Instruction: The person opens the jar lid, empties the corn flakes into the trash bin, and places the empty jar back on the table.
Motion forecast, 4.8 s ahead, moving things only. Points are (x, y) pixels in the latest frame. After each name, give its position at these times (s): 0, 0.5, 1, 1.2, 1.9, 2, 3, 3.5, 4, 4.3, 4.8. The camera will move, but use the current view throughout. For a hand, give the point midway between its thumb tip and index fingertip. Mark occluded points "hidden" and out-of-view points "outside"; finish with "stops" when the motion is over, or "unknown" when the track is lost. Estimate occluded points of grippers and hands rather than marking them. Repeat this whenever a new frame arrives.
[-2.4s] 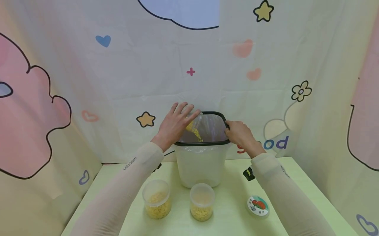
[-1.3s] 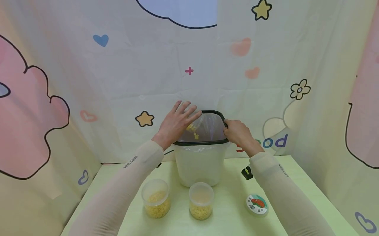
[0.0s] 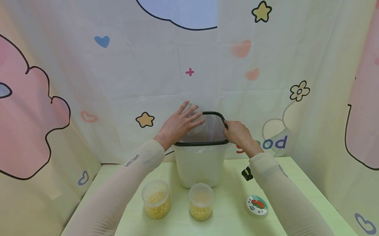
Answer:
left hand: (194, 124) (195, 125) (196, 127) (196, 127) (197, 120) (197, 123) (195, 122) (190, 120) (188, 118) (186, 119) (184, 118)

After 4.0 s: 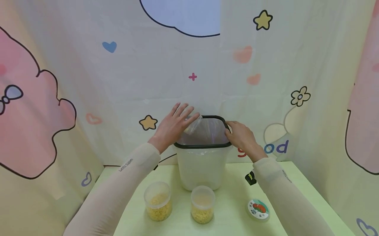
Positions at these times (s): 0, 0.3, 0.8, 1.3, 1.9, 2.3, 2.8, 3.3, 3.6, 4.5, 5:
clear plastic jar: (191, 123) (188, 122) (188, 122) (190, 120) (191, 120) (192, 126) (193, 132) (197, 144) (199, 151) (206, 171) (212, 179)
left hand: (191, 121) (189, 122) (187, 121) (188, 120) (188, 121) (189, 126) (190, 132) (194, 143) (197, 149) (205, 167) (211, 175)
right hand: (224, 125) (222, 124) (220, 123) (220, 124) (220, 128) (220, 134) unknown

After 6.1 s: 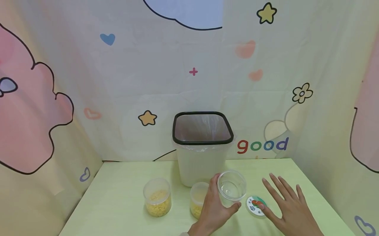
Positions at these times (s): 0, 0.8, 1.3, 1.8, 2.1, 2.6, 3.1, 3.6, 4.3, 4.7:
clear plastic jar: (231, 188) (241, 192) (240, 194) (239, 195) (239, 196) (239, 198) stops
left hand: (229, 183) (237, 188) (236, 192) (235, 193) (234, 194) (233, 195) (235, 192) (239, 186) (239, 182) (236, 183)

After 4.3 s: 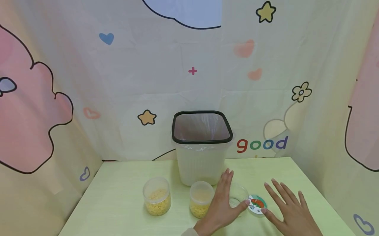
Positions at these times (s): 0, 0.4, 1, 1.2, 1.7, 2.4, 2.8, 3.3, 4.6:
left hand: (239, 181) (236, 182) (231, 185) (227, 185) (220, 185) (208, 183) (204, 184) (200, 185) (202, 191)
right hand: (260, 192) (255, 191) (247, 187) (243, 186) (236, 184) (222, 184) (219, 184) (216, 185) unknown

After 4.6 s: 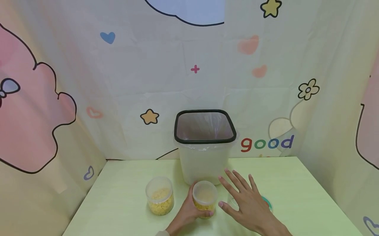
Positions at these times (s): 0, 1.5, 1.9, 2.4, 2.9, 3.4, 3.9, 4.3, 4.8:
small clear jar of corn flakes: (204, 201) (201, 195) (198, 194) stops

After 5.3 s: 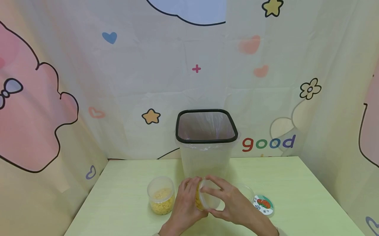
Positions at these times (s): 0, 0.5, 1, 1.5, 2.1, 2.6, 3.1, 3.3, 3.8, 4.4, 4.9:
right hand: (204, 196) (205, 198) (205, 183) (203, 179) (202, 185) (203, 192) (205, 193) (204, 183) (206, 174) (205, 178) (205, 184)

